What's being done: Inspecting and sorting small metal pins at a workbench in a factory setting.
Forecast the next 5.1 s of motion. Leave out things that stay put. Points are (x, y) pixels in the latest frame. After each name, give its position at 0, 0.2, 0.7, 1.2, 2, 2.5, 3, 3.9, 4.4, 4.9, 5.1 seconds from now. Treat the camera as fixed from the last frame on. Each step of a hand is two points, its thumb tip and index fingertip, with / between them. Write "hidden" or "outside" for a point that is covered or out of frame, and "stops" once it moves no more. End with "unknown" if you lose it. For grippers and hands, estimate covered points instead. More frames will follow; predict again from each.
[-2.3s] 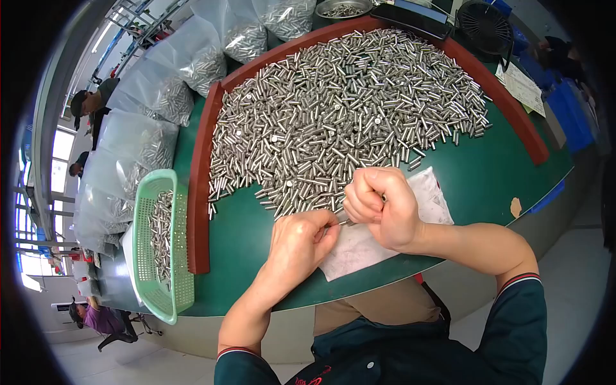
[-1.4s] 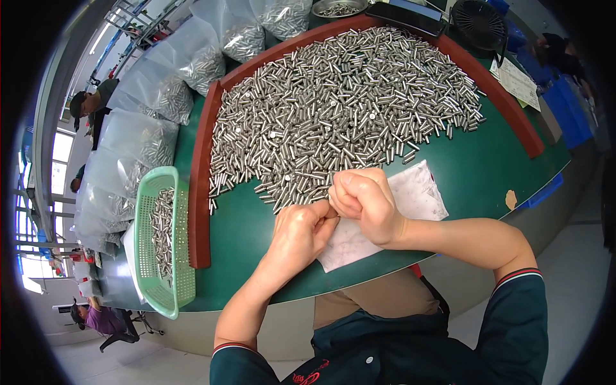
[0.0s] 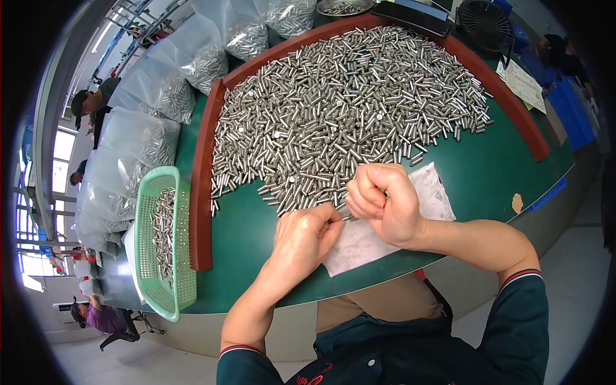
small metal scraper tool: (355, 216) (355, 215) (353, 215) (353, 213) (354, 211) (360, 205) (364, 215) (367, 199) stops
small steel pin: (345, 218) (344, 219) (311, 194) (302, 186) hidden hidden hidden hidden hidden hidden hidden
small steel pin: hidden hidden hidden hidden hidden (348, 223) (352, 222) (312, 190) hidden hidden hidden
left hand: (334, 225)/(330, 226) (334, 225)/(330, 227) (310, 201)/(311, 202) (296, 184)/(308, 178) (329, 213)/(323, 198) (341, 228)/(337, 222) (343, 230)/(337, 227) (302, 188)/(309, 181) (305, 189)/(305, 196) (337, 220)/(337, 214) (336, 232)/(342, 224)

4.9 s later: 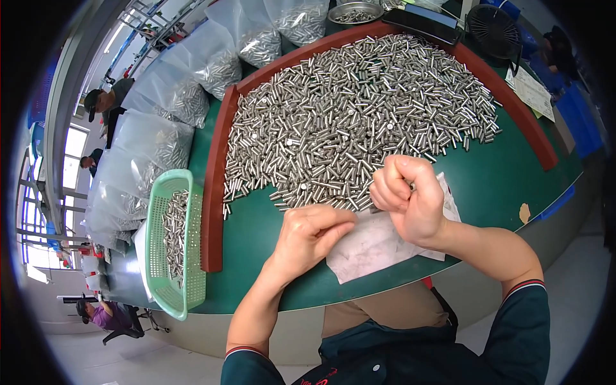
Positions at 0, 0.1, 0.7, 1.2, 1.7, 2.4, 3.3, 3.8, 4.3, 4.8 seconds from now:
small metal scraper tool: (375, 209) (376, 211) (371, 228) hidden hidden (376, 204) (373, 212) (372, 216) (374, 229) (371, 229)
small steel pin: hidden (363, 228) (359, 232) (359, 232) (336, 221) (300, 204) hidden hidden hidden hidden
left hand: (346, 228)/(347, 222) (345, 239)/(351, 232) (351, 238)/(345, 237) (352, 237)/(345, 238) (355, 236)/(346, 238) (298, 187)/(311, 197) (324, 223)/(317, 227) (343, 231)/(343, 233) (355, 243)/(349, 234) (351, 239)/(345, 234)
right hand: (397, 157)/(407, 195) (395, 159)/(406, 196) (381, 181)/(397, 214) unknown

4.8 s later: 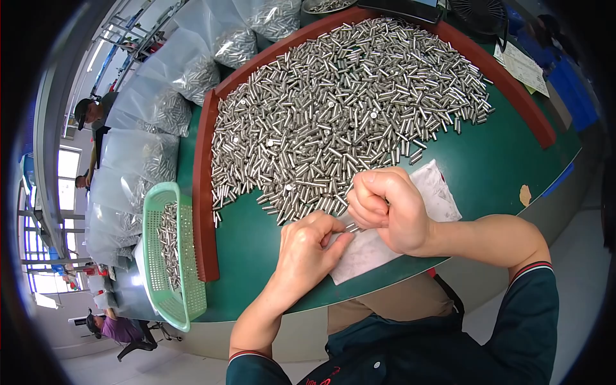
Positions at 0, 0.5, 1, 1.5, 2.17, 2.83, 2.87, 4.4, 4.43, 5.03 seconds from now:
small metal scraper tool: (361, 227) hidden hidden hidden hidden hidden hidden hidden hidden (413, 180)
left hand: (345, 236)/(338, 232) (346, 237)/(339, 233) (345, 235)/(340, 232) (324, 214)/(327, 225) (347, 234)/(333, 233) (349, 230)/(340, 223) (348, 230)/(339, 224) (178, 196)/(162, 190) (190, 188)/(177, 178) (329, 201)/(326, 192)
right hand: (364, 178)/(387, 210) (360, 191)/(383, 220) (367, 176)/(388, 210) (374, 170)/(394, 206) unknown

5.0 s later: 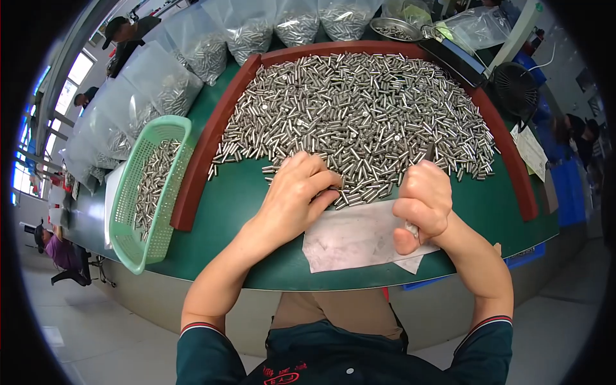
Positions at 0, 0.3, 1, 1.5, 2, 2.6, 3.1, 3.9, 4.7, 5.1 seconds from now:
small metal scraper tool: (419, 197) (415, 221) (364, 213) (362, 213) (357, 213) (374, 191) (375, 196) (361, 215) hidden hidden
small steel pin: hidden hidden (345, 221) (346, 220) (344, 221) (318, 190) hidden hidden hidden hidden
left hand: (333, 194)/(334, 185) (330, 193)/(329, 187) (332, 225)/(335, 221) (334, 225)/(335, 222) (333, 224)/(334, 221) (316, 187)/(321, 187) (331, 203)/(338, 196) (335, 226)/(327, 225) (333, 223)/(326, 222) (320, 194)/(323, 204)
right hand: (388, 226)/(401, 208) (391, 218)/(399, 211) (398, 159)/(395, 208) (392, 161)/(389, 206) (381, 167)/(380, 210) (420, 149)/(416, 190) (418, 152)/(412, 190) (392, 171)/(391, 212) (383, 172)/(384, 212) (416, 156)/(412, 195)

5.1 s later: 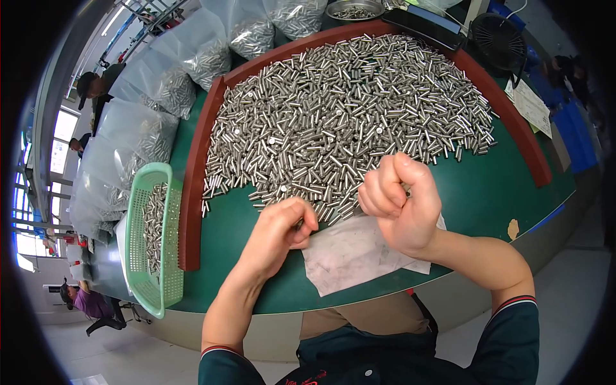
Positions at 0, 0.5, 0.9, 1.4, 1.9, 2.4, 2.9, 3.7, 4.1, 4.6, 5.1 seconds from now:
small metal scraper tool: hidden (359, 224) (349, 236) (355, 224) (363, 214) (361, 220) (349, 233) (348, 233) (347, 233) (344, 228) (341, 223)
left hand: (306, 215)/(312, 224) (330, 239)/(328, 238) (330, 245)/(325, 245) (333, 247)/(326, 244) (318, 219)/(308, 220) (329, 236)/(323, 234) (330, 243)/(326, 243) (330, 243)/(325, 244) (330, 245)/(326, 245) (326, 233)/(321, 233) (288, 201)/(295, 209)
right hand: (397, 154)/(401, 200) (385, 168)/(392, 214) (369, 183)/(382, 227) (385, 170)/(392, 217) (402, 156)/(404, 201) (390, 166)/(397, 212) (370, 181)/(384, 223) unknown

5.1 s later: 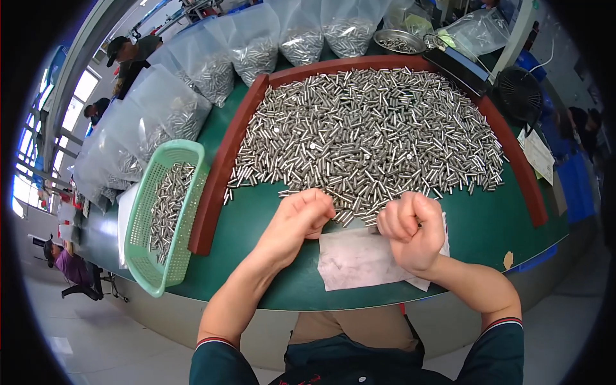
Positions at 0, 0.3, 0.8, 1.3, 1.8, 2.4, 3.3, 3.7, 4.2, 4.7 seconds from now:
small metal scraper tool: (374, 230) (379, 227) (380, 235) (376, 242) (382, 237) (389, 232) (385, 235) (384, 235) (378, 243) (380, 245)
small steel pin: hidden (349, 222) (357, 244) (359, 244) (356, 244) (343, 215) hidden hidden hidden hidden
left hand: (325, 204)/(329, 213) (344, 229)/(340, 225) (348, 245)/(344, 243) (348, 249)/(344, 246) (348, 249)/(343, 248) (336, 215)/(338, 217) (350, 226)/(343, 218) (344, 249)/(350, 240) (349, 252)/(343, 249) (349, 253)/(342, 251)
right hand: (413, 196)/(413, 232) (415, 193)/(413, 229) (412, 193)/(411, 233) (402, 198)/(404, 236) (389, 205)/(394, 241) (423, 182)/(423, 220) (415, 184)/(417, 220) (414, 185)/(416, 223) (397, 199)/(403, 237) (396, 202)/(400, 240)

